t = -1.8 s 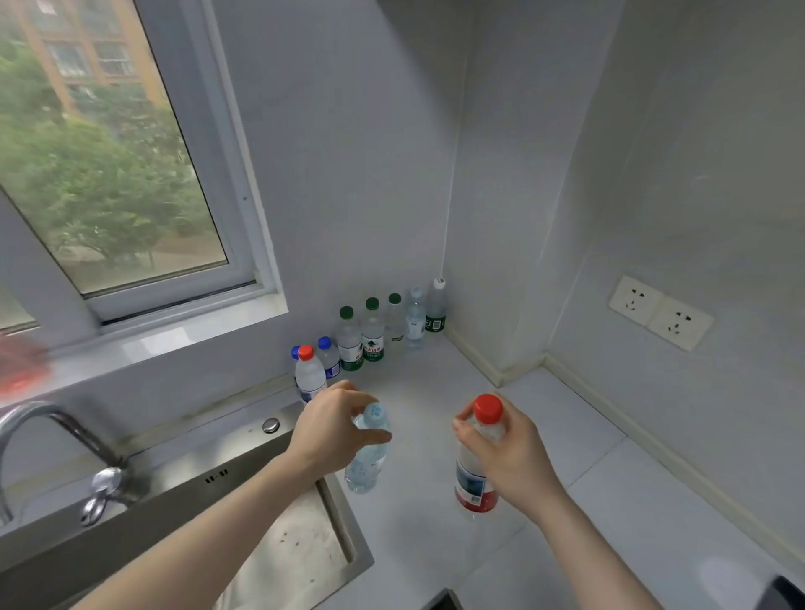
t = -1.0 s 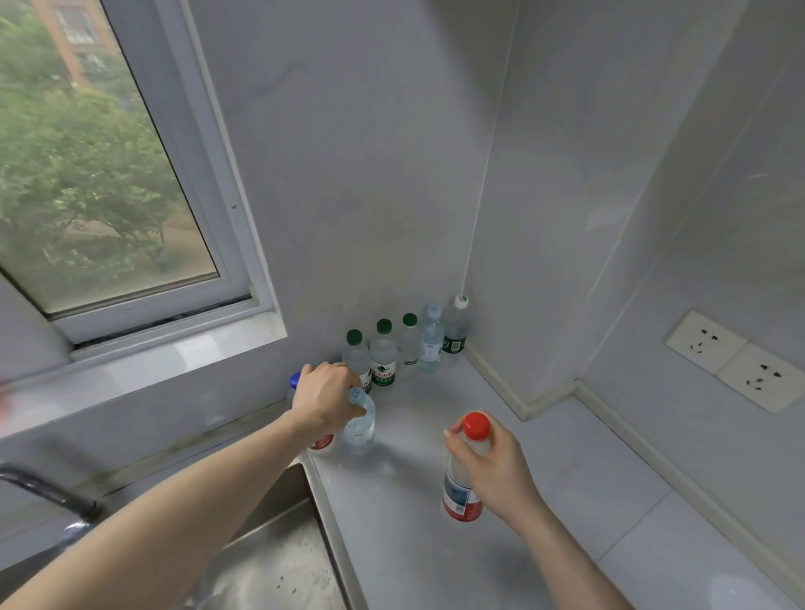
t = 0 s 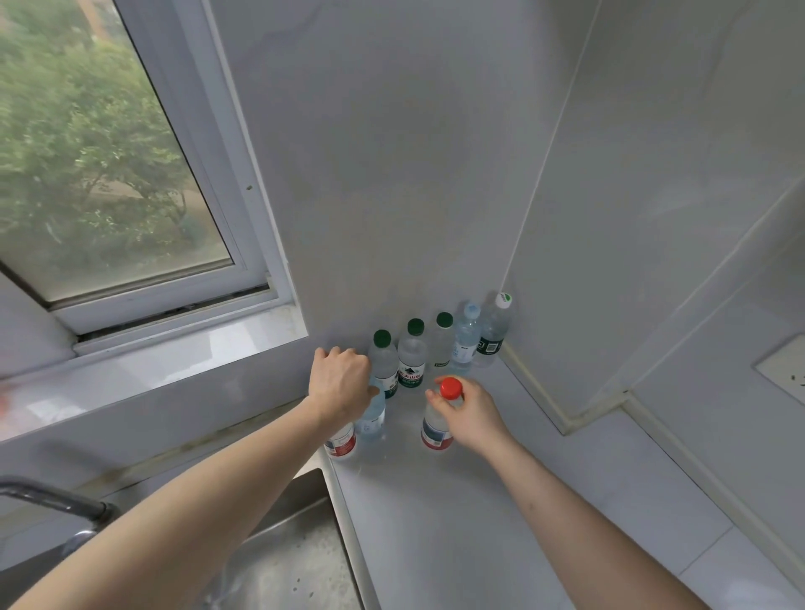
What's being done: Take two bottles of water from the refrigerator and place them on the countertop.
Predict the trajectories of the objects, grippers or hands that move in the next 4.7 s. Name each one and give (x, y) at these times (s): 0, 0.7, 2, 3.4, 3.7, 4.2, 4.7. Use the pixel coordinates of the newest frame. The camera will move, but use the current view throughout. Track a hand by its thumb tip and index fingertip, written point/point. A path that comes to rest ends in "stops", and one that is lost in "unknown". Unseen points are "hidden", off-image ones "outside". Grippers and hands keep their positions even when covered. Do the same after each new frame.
pale blue water bottle: (372, 414) (369, 408) (361, 427) hidden hidden hidden hidden
red-capped water bottle: (441, 416) (400, 396) (396, 415) hidden hidden hidden hidden
left hand: (376, 381)/(360, 371) (369, 378)/(362, 367) (350, 451)/(358, 413) unknown
right hand: (428, 391)/(436, 385) (388, 373)/(400, 379) (427, 461)/(433, 422) unknown

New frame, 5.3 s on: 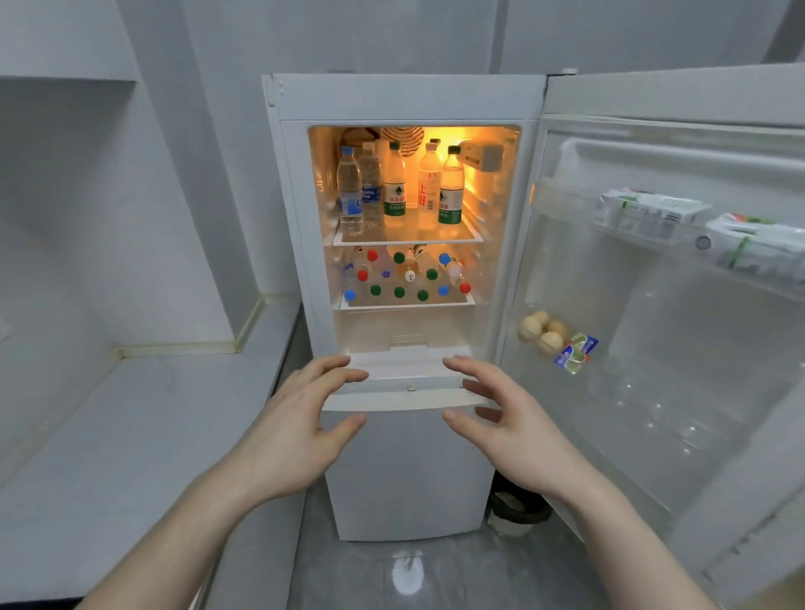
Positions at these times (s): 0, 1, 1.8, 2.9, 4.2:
blue-capped water bottle: (350, 191) (350, 191) (345, 180) (368, 189) (271, 308)
green-capped water bottle: (452, 187) (452, 187) (449, 181) (432, 188) (339, 256)
left hand: (363, 411)/(368, 372) (368, 250)/(374, 228) (368, 183)/(350, 148) (381, 194)/(365, 168) (294, 302)/(269, 264)
right hand: (446, 409)/(445, 359) (408, 246)/(420, 216) (430, 186)/(451, 166) (414, 202)/(434, 183) (323, 280)/(330, 255)

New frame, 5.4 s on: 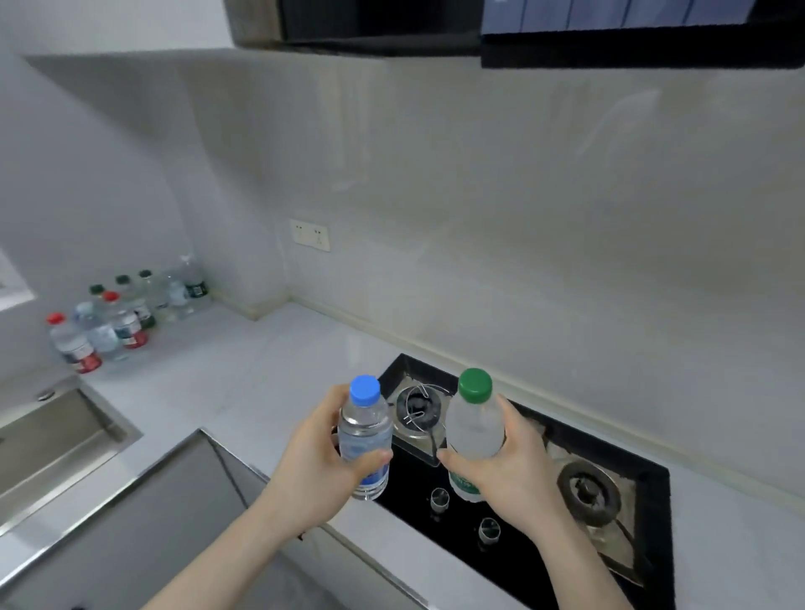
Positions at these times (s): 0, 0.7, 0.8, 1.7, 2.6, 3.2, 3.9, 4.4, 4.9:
blue-capped water bottle: (365, 439) (205, 427) (188, 419) (109, 359) (140, 344) (172, 352) (185, 365) (167, 324) (152, 311)
green-capped water bottle: (473, 436) (294, 382) (273, 376) (165, 325) (177, 325) (180, 330) (206, 322) (202, 317) (196, 314)
left hand: (387, 452)/(375, 397) (223, 421)/(196, 381) (203, 412)/(177, 374) (110, 349)/(94, 322) (121, 307)/(133, 304) (156, 351)/(159, 343) (185, 343)/(174, 335) (163, 312)/(156, 298) (139, 291)/(136, 289)
right hand: (439, 456)/(459, 405) (274, 402)/(287, 366) (255, 398)/(268, 362) (152, 341)/(169, 314) (173, 331)/(180, 322) (171, 337)/(182, 326) (202, 334)/(206, 318) (196, 326)/(204, 312) (194, 322)/(197, 309)

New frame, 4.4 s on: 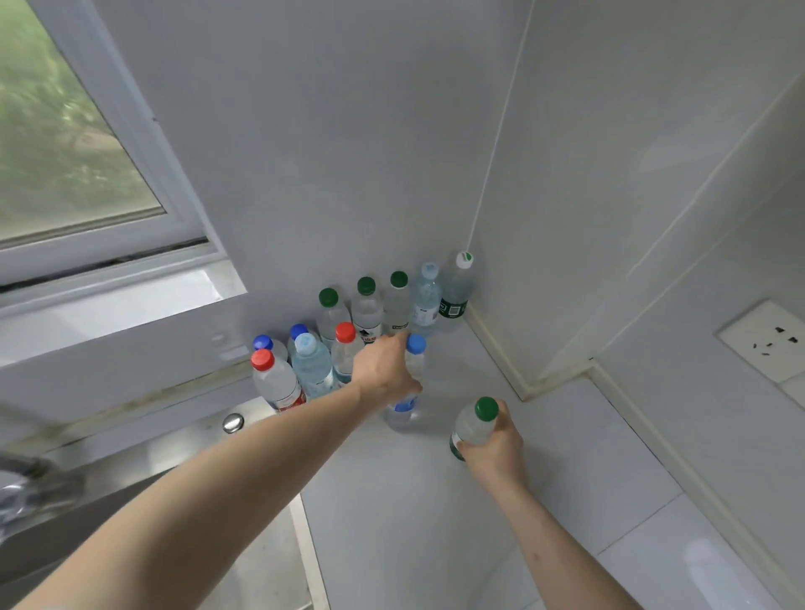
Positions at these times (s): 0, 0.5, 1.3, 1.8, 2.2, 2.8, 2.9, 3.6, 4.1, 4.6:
blue-capped water bottle: (406, 382) (394, 356) (382, 346) (386, 347) (387, 346) (386, 343) stops
green-capped water bottle: (473, 429) (465, 414) (432, 359) (413, 335) stops
left hand: (414, 386)/(408, 346) (390, 334)/(387, 329) (370, 315)/(371, 321) (357, 333)/(375, 313) (362, 339)/(374, 311) (363, 361)/(376, 301) (365, 365)/(374, 307) (342, 507)/(348, 440) outside/(359, 562) outside
right hand: (458, 439)/(476, 411) (455, 424)/(465, 396) (421, 365)/(435, 343) (399, 344)/(411, 328) (407, 348)/(424, 329) (406, 381)/(425, 342) (407, 390)/(428, 352) (434, 490)/(447, 445) outside outside

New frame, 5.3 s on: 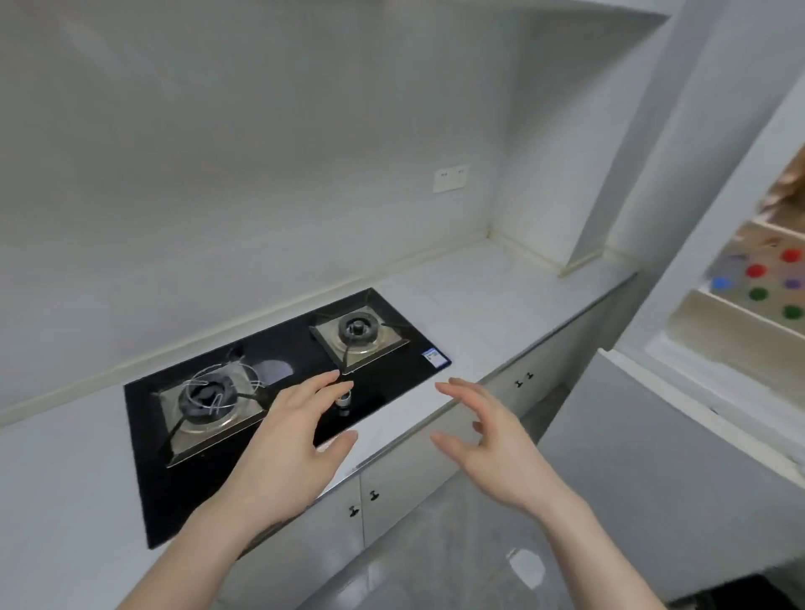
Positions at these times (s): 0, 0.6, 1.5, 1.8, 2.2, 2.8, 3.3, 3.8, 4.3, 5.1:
white-capped water bottle with blue label: hidden outside outside outside outside outside outside outside outside (645, 272)
green-capped water bottle: hidden outside outside outside outside outside outside outside outside (722, 265)
left hand: (353, 427)/(350, 376) (564, 333)/(575, 299) outside outside outside outside outside outside outside (688, 271)/(692, 227)
right hand: (434, 429)/(435, 382) (636, 365)/(652, 332) outside outside outside outside outside outside outside (726, 263)/(752, 216)

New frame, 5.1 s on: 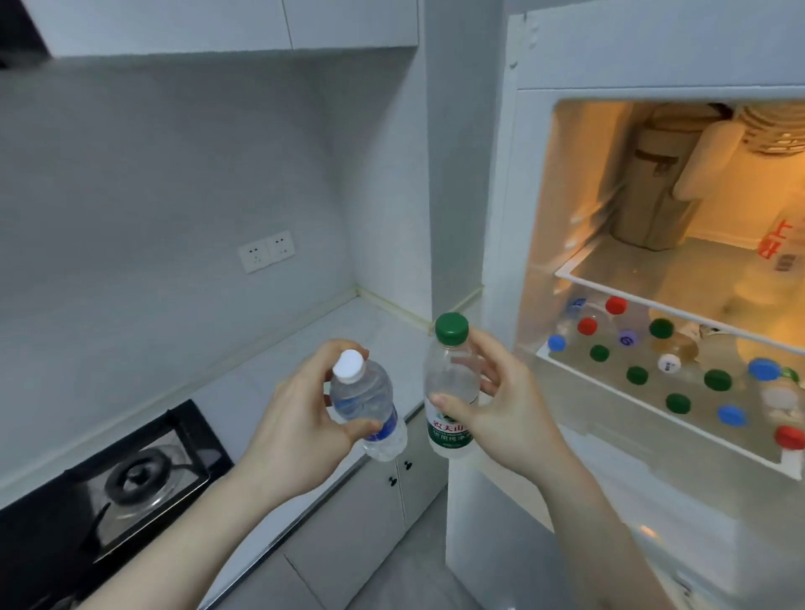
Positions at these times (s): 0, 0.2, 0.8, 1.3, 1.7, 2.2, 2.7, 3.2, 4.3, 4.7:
white-capped water bottle with blue label: (369, 405) (286, 455) outside hidden hidden hidden hidden hidden hidden hidden
green-capped water bottle: (452, 386) (373, 425) outside outside hidden hidden hidden hidden hidden hidden
left hand: (378, 422)/(364, 359) (295, 474)/(272, 408) outside unknown
right hand: (433, 399)/(445, 326) (351, 442)/(353, 369) outside unknown

